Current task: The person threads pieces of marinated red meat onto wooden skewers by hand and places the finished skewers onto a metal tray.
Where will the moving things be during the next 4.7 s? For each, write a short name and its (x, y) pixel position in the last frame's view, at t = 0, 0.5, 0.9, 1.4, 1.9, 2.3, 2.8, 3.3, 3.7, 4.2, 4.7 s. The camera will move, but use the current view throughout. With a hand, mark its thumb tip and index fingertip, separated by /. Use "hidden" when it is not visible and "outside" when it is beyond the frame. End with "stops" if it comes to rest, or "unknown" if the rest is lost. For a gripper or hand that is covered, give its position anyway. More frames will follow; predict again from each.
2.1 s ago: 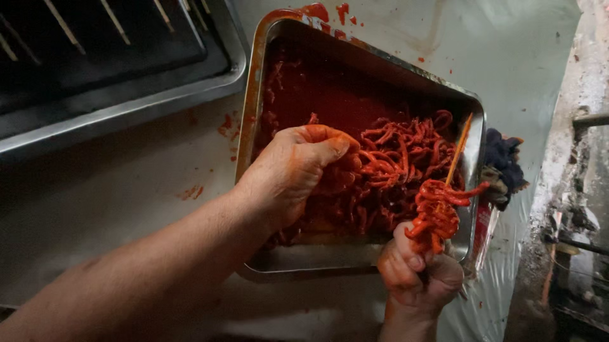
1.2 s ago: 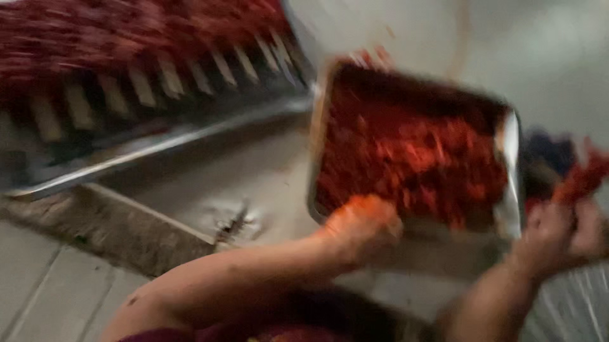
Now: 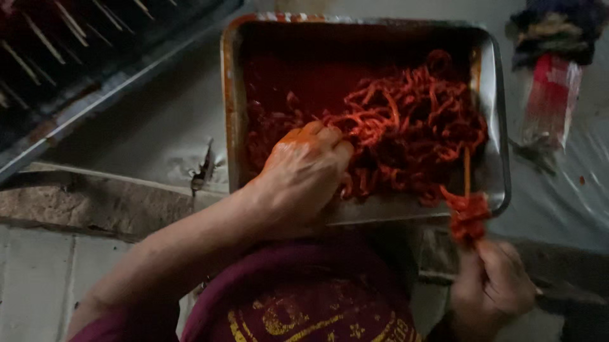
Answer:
wooden skewer with red meat: (468, 215) (439, 212) (464, 217) (472, 222) (471, 219) (477, 217) (460, 219) (483, 221) (434, 223) (400, 232) (395, 227)
left hand: (331, 186)/(332, 165) (331, 177)/(330, 165) (333, 168)/(348, 151) (337, 201)/(367, 174) (371, 180)/(345, 182) (352, 175)/(347, 176) (342, 141)/(349, 137) (334, 119)/(355, 98) (334, 150)/(337, 143) (324, 163)/(334, 155) (316, 165)/(331, 157)
right hand: (475, 241)/(474, 243) (451, 242)/(455, 236) (470, 245)/(469, 248) (472, 247)/(472, 248) (474, 245)/(469, 248) (470, 240)/(467, 239) (468, 256)/(464, 252) (477, 243)/(470, 245) (442, 241)/(442, 243) (415, 259)/(417, 252) (409, 255)/(410, 248)

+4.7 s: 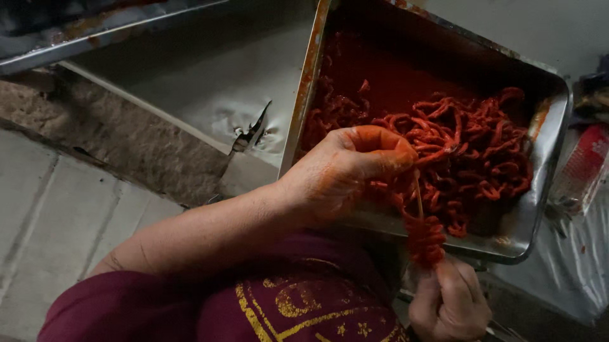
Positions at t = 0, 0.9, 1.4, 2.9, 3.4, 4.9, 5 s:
long strand of red marinated meat: (424, 160) (412, 169) (424, 178) (404, 180) (405, 177) (411, 183) (410, 183)
left hand: (405, 157)/(412, 154) (405, 167)/(412, 165) (408, 181)/(392, 167) (403, 169)/(416, 153) (403, 167)/(409, 158) (394, 156)/(402, 145) (392, 157)/(400, 147)
right hand: (431, 266)/(436, 260) (432, 258)/(434, 252) (431, 253)/(435, 253) (433, 261)/(438, 257) (442, 262)/(444, 255) stops

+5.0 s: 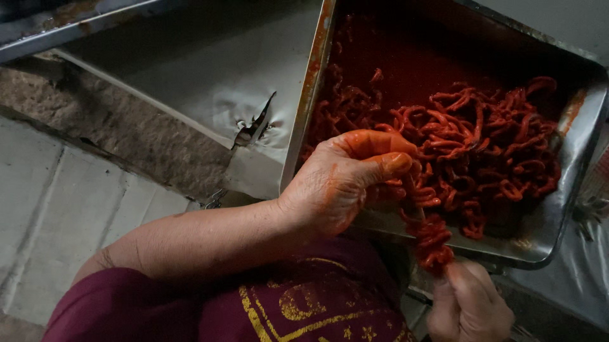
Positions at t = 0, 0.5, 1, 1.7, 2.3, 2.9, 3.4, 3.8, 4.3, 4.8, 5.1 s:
wooden skewer with red meat: (430, 237) (432, 241) (438, 248) (429, 237) (426, 236) (425, 233) (431, 234) (433, 238) (437, 239) (429, 236) (427, 234)
long strand of red marinated meat: (415, 186) (415, 196) (432, 204) (413, 187) (413, 191) (412, 180) (415, 178) (423, 184) (424, 187) (414, 191) (413, 191)
left hand: (396, 158)/(405, 146) (414, 182)/(425, 146) (418, 196)/(440, 180) (406, 168)/(415, 147) (415, 184)/(423, 154) (401, 149)/(414, 156) (406, 165)/(415, 163) (417, 178)/(416, 169) (407, 166)/(419, 151) (412, 166)/(420, 158) (413, 174)/(418, 166)
right hand: (443, 270)/(445, 264) (450, 272)/(450, 262) (442, 283)/(457, 262) (441, 266)/(445, 267) (435, 266)/(437, 262) (443, 272)/(446, 264) (449, 270)/(450, 266) (447, 273)/(451, 265) (446, 278)/(459, 264) (446, 267)/(445, 266) (444, 268)/(443, 267)

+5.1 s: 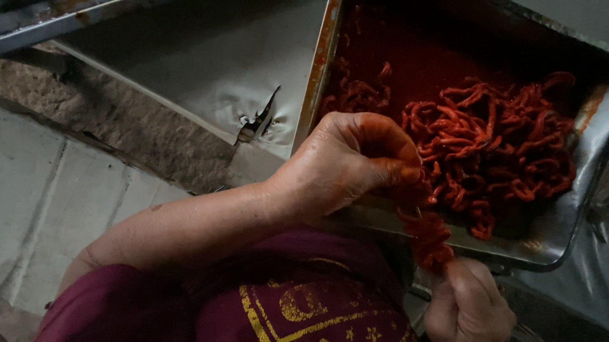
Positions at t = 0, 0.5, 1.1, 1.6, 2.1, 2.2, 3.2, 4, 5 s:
wooden skewer with red meat: (428, 234) (425, 227) (470, 217) (516, 217) (501, 220) (513, 217) (469, 191) (441, 183) (440, 191)
metal pan of marinated red meat: (454, 118) (454, 118) (454, 118) (454, 118) (462, 156) (465, 161) (407, 225) stops
long strand of red marinated meat: (415, 190) (423, 201) (467, 188) (511, 181) (498, 192) (513, 186) (429, 174) (410, 151) (414, 158)
left hand: (415, 173)/(420, 165) (428, 184)/(433, 184) (428, 204)/(452, 181) (410, 158)/(419, 141) (285, 180)/(327, 147) (289, 183)/(326, 151) (387, 209)/(407, 190) (386, 140)/(417, 135) (409, 153)/(422, 142)
right hand: (446, 268)/(445, 267) (445, 262)/(444, 255) (471, 265)/(474, 258) (519, 272)/(519, 267) (495, 268)/(513, 256) (512, 261)/(525, 250) (476, 248)/(482, 244) (454, 239)/(461, 233) (460, 245)/(461, 236)

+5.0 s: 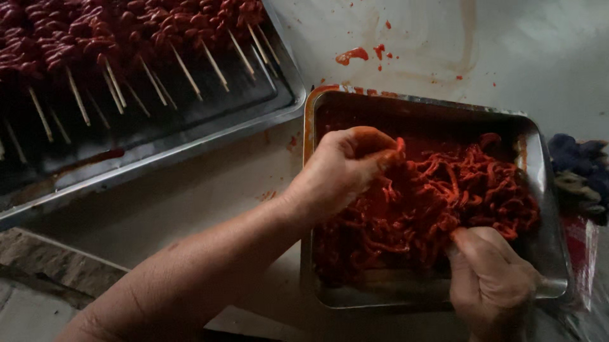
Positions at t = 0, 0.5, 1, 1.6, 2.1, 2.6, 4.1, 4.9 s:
long strand of red marinated meat: (400, 160) (410, 158) (401, 155) (393, 149) (406, 151) (399, 140) (414, 156) (395, 150)
left hand: (396, 152)/(401, 150) (395, 153)/(407, 141) (395, 143)/(398, 131) (387, 138)/(389, 123) (401, 145)/(392, 130) (382, 124)/(395, 127) (396, 131)/(416, 110) (389, 130)/(393, 119)
right hand: (460, 241)/(457, 231) (459, 236)/(462, 242) (463, 232)/(464, 235) (462, 228)/(462, 230) (464, 232)/(461, 231) (464, 235)/(465, 226) (458, 235)/(463, 236) (459, 226)/(459, 229)

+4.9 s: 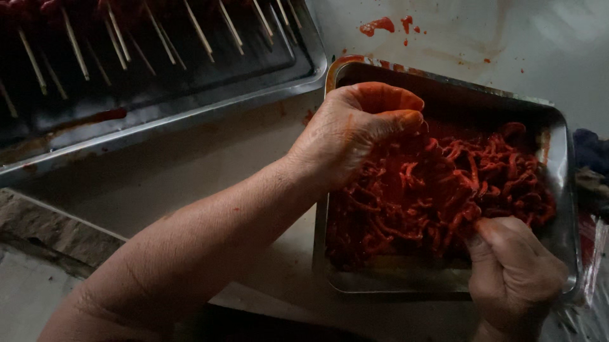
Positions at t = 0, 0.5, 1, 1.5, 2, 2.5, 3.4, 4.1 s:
wooden skewer with red meat: (441, 181) (440, 182) (444, 178) (441, 178) (446, 177) (442, 183) (437, 174) (435, 168)
long strand of red marinated meat: (419, 138) (420, 141) (425, 130) (421, 125) (433, 127) (437, 135) (430, 149) (430, 146)
left hand: (415, 115)/(418, 104) (424, 124)/(422, 99) (406, 113)/(413, 122) (410, 116)/(413, 104) (420, 129)/(421, 112) (429, 136)/(428, 136) (442, 170)/(439, 154) (449, 190)/(454, 162)
right hand: (477, 222)/(476, 224) (472, 224)/(472, 229) (479, 224)/(478, 224) (472, 222)/(474, 226) (480, 224)/(475, 225) (471, 227)/(465, 230) (468, 235)/(466, 221) (457, 224)/(459, 219)

